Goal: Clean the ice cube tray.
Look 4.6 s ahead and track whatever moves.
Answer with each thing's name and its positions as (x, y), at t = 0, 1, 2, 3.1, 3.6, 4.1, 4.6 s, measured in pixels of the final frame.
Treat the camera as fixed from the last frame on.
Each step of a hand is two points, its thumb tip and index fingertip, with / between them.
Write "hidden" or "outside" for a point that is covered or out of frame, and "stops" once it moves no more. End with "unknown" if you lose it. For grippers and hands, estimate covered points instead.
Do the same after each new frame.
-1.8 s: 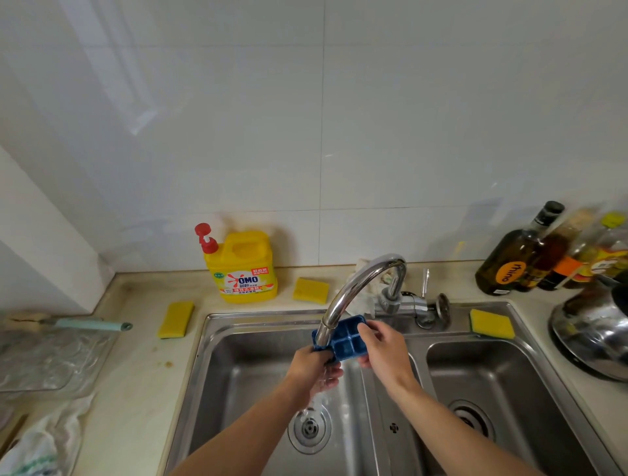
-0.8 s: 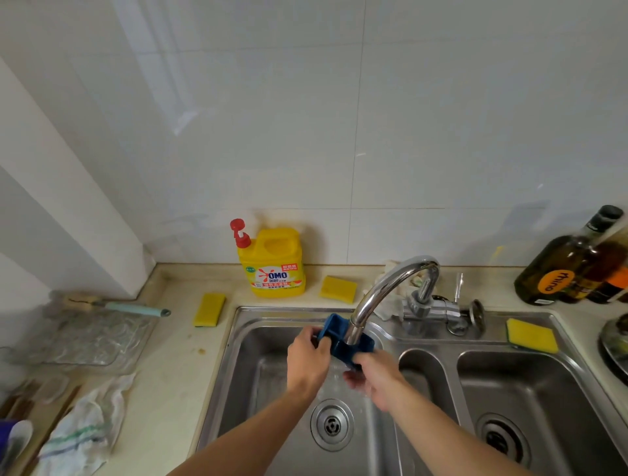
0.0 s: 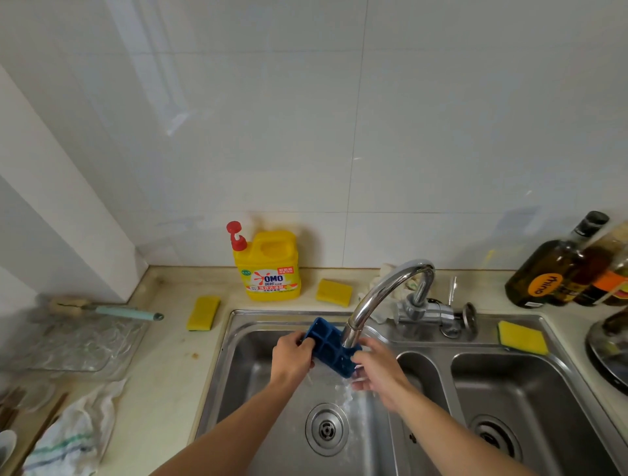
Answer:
blue silicone ice cube tray: (333, 347) (339, 355) (335, 363) (348, 350) (350, 354) (346, 363) (335, 354)
left hand: (307, 342)/(316, 343) (328, 355)/(335, 351) (328, 350)/(334, 352) (326, 329)/(332, 339) (322, 339)/(339, 348) (320, 343)/(330, 354) (306, 337)/(312, 342)
right hand: (354, 361)/(352, 345) (353, 362)/(350, 358) (355, 356)/(349, 352) (366, 355)/(361, 350) (368, 335)/(365, 347) (369, 346)/(363, 364) (367, 336)/(355, 350)

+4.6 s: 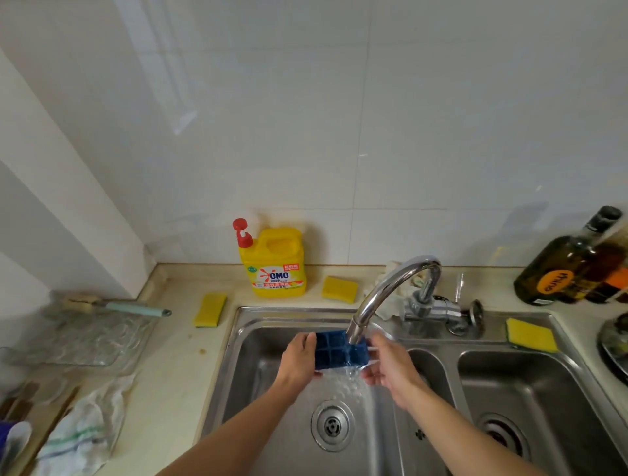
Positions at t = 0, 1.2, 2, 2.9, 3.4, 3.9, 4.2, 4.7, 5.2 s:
blue silicone ice cube tray: (339, 350) (381, 380) (539, 416) outside outside outside outside outside outside
blue silicone ice cube tray: hidden hidden outside outside outside outside outside outside (581, 420)
translucent plastic tray lid: hidden hidden outside outside outside outside outside outside (608, 425)
left hand: (311, 333)/(317, 338) (329, 380)/(330, 390) (427, 413)/(432, 424) (580, 444)/(576, 431) outside outside outside outside (559, 404)/(574, 416)
right hand: (372, 332)/(360, 347) (377, 383)/(385, 379) (542, 431)/(551, 405) outside outside outside outside outside outside/(613, 420)

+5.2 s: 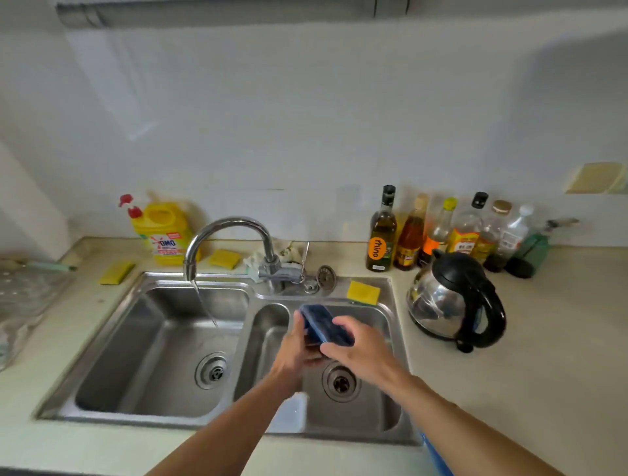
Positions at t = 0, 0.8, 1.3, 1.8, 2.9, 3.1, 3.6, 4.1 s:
blue silicone ice cube tray: (325, 328) (232, 311) (207, 307) (206, 313) (212, 301) (213, 303) (208, 305) (205, 304)
translucent plastic tray lid: (327, 324) (238, 309) (216, 308) (224, 306) (282, 408) (283, 419) stops
left hand: (299, 311)/(322, 326) (218, 292)/(235, 304) (205, 283)/(214, 296) (203, 284)/(204, 301) (202, 285)/(209, 293) (202, 284)/(210, 293) (192, 282)/(208, 293) (193, 284)/(214, 296)
right hand: (321, 348)/(329, 320) (218, 314)/(226, 307) (184, 298)/(196, 296) (197, 297)/(216, 294) (289, 418)/(279, 379) (296, 424)/(281, 383) (241, 352)/(255, 316) (194, 310)/(203, 309)

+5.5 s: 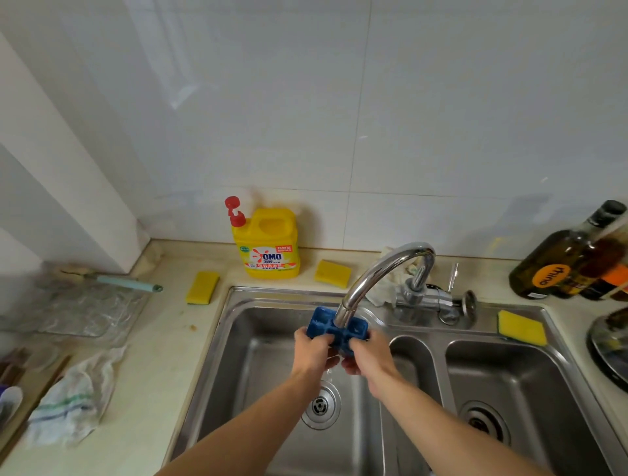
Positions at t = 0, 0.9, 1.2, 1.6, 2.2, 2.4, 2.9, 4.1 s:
left hand: (330, 340)/(323, 331) (334, 333)/(339, 318) (339, 353)/(348, 334) (322, 344)/(334, 320) (320, 335)/(328, 336) (320, 331)/(326, 336) (312, 340)/(321, 342) (324, 341)/(331, 320)
right hand: (353, 345)/(348, 337) (354, 343)/(347, 343) (354, 343)/(351, 342) (344, 338)/(350, 326) (344, 332)/(352, 322) (359, 340)/(355, 333) (354, 342)/(348, 337) (361, 339)/(357, 341)

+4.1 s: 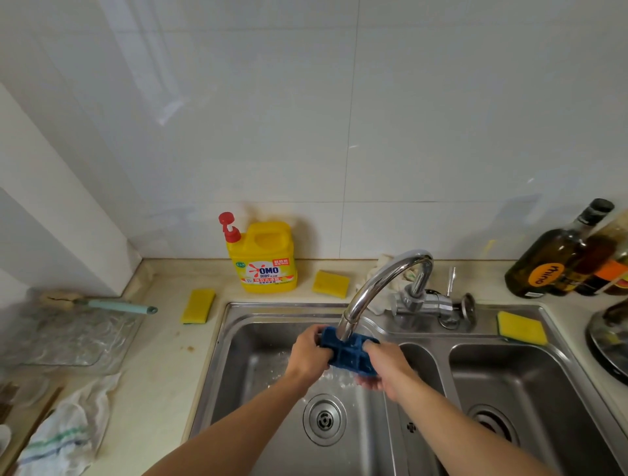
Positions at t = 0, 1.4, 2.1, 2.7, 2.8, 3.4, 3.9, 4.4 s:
blue silicone ice cube tray: (349, 351) (349, 338) (333, 332) (356, 348) (353, 357) (367, 365) (344, 372) (369, 372)
left hand: (327, 354)/(333, 332) (324, 331)/(328, 331) (306, 317)/(307, 313) (328, 336)/(334, 345) (325, 334)/(337, 354) (349, 342)/(358, 354) (334, 347)/(333, 360) (355, 343)/(358, 357)
right hand: (365, 350)/(361, 352) (363, 337)/(360, 341) (345, 335)/(343, 337) (378, 335)/(375, 346) (376, 343)/(373, 356) (391, 348)/(389, 353) (432, 267)/(452, 272) (428, 291)/(428, 293)

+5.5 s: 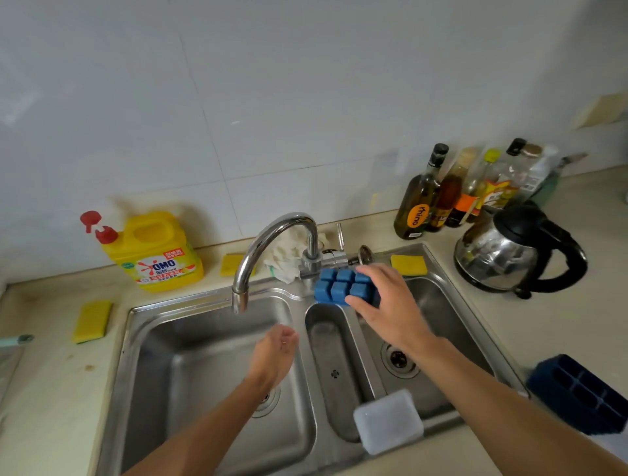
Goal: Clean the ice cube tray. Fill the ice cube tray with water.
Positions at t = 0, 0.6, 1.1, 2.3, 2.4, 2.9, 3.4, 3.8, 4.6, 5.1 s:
blue silicone ice cube tray: (585, 393) (585, 393) (585, 393) (566, 409) (554, 405) (587, 366) stops
blue silicone ice cube tray: (345, 288) (447, 323) (450, 340) (448, 354) (445, 356) (425, 350) (411, 356) (407, 354) (405, 354) (418, 348)
stack of blue ice cube trays: (571, 402) hidden hidden (589, 418) (578, 414) (579, 389) (580, 366) stops
left hand: (297, 334)/(297, 338) (368, 348)/(371, 350) (392, 353)/(391, 352) (440, 347)/(438, 342) (439, 348)/(437, 344) (419, 337)/(415, 340) (403, 347)/(399, 348) (397, 344)/(392, 346) (395, 341)/(390, 342) (408, 321)/(412, 332)
right hand: (348, 297)/(356, 269) (453, 331)/(455, 307) (458, 345)/(456, 325) (531, 386)/(528, 351) (544, 394)/(538, 365) (524, 332)/(528, 313) (474, 346)/(475, 324) (470, 351)/(474, 331) (467, 355)/(470, 324) (482, 332)/(481, 312)

